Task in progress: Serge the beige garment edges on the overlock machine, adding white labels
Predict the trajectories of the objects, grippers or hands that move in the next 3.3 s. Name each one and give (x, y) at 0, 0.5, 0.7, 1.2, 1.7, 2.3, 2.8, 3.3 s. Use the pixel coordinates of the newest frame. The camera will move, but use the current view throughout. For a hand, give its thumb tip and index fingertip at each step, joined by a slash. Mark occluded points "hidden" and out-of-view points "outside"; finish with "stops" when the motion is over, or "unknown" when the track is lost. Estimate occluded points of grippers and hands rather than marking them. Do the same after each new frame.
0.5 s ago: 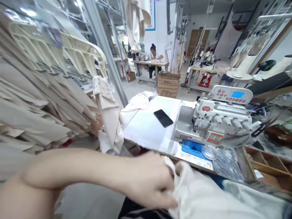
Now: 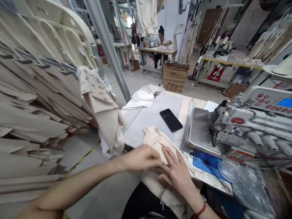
beige garment: (161, 167) (161, 161) (163, 163) (169, 183) (184, 184) (202, 184) (204, 184) (208, 177)
left hand: (161, 161)/(159, 165) (162, 126)/(159, 127) (167, 123)/(162, 124) (171, 134)/(165, 133) (203, 142)/(196, 139) (216, 160)/(222, 153) (220, 159)/(225, 151) (214, 148)/(218, 142)
right hand: (158, 174)/(155, 161) (172, 157)/(168, 155) (169, 157)/(169, 154) (170, 150)/(166, 155) (197, 172)/(193, 183) (202, 181)/(204, 203) (209, 181)/(202, 190) (210, 181)/(203, 187)

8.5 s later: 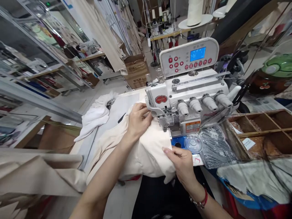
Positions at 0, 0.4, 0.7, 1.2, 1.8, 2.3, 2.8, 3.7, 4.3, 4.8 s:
beige garment: (137, 152) (130, 156) (128, 165) (128, 183) (129, 172) (138, 146) (126, 143) (108, 143) (122, 187) (135, 106)
left hand: (151, 112)/(153, 117) (168, 172)/(162, 183) (164, 215)/outside outside outside (128, 130)/(133, 129) (139, 118)/(148, 114) (154, 111)/(159, 115) unknown
right hand: (164, 153)/(175, 168) (167, 184)/(167, 192) (170, 211)/(170, 211) outside outside unknown

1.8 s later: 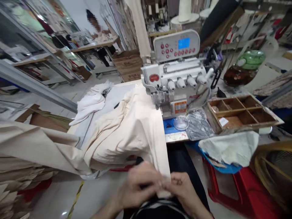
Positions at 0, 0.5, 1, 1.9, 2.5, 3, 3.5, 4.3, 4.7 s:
beige garment: (128, 134) (135, 118) (126, 111) (109, 112) (128, 118) (133, 81) (91, 131) (110, 121) (110, 120)
left hand: (157, 170)/(161, 164) (126, 105)/(131, 105) (137, 89)/(145, 86) (150, 89)/(154, 94) outside/(173, 37) unknown

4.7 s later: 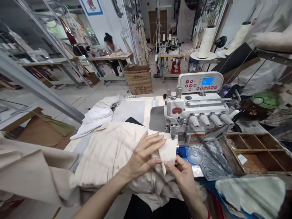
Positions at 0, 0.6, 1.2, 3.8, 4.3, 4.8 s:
beige garment: (123, 155) (129, 157) (134, 160) hidden hidden (127, 155)
white label: hidden hidden hidden hidden outside (159, 165)
left hand: (163, 156)/(168, 141) (174, 145)/(170, 146) (163, 132)/(162, 135) outside outside (153, 172)/(161, 169)
right hand: (165, 159)/(162, 159) (168, 170)/(165, 173) (166, 160)/(169, 172) unknown

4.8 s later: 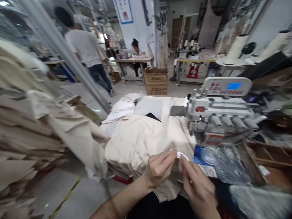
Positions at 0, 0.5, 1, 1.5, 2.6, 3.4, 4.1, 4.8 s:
beige garment: (146, 143) (146, 143) (146, 143) (146, 143) (150, 143) (149, 141) (153, 151) (153, 149)
white label: (181, 155) (176, 180) (184, 167) (186, 167) (192, 151) (192, 140) (184, 126) (184, 126)
left hand: (175, 160)/(182, 158) (184, 171)/(181, 173) (182, 166)/(183, 167) (189, 170)/(187, 168) (191, 146)/(190, 150) (188, 140)/(193, 139) (159, 154)/(161, 152) (156, 152)/(157, 155)

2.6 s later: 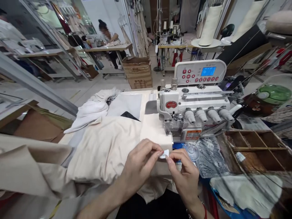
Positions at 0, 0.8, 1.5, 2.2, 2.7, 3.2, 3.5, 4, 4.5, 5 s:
beige garment: (121, 149) (122, 146) (133, 152) (132, 151) (135, 161) (138, 152) (138, 155) (134, 147) (131, 141) (135, 149)
white label: (165, 154) (168, 138) (159, 122) (159, 122) hidden hidden hidden hidden hidden hidden
left hand: (161, 149)/(161, 154) (161, 141)/(167, 139) (133, 160)/(136, 157) (128, 159)/(130, 162) (133, 120)/(133, 129) (153, 82)/(144, 93) (157, 105)/(154, 96) (142, 134)/(153, 127) (165, 138)/(167, 140) (161, 134)/(169, 132)
right hand: (170, 156)/(168, 162) (169, 146)/(167, 140) unknown

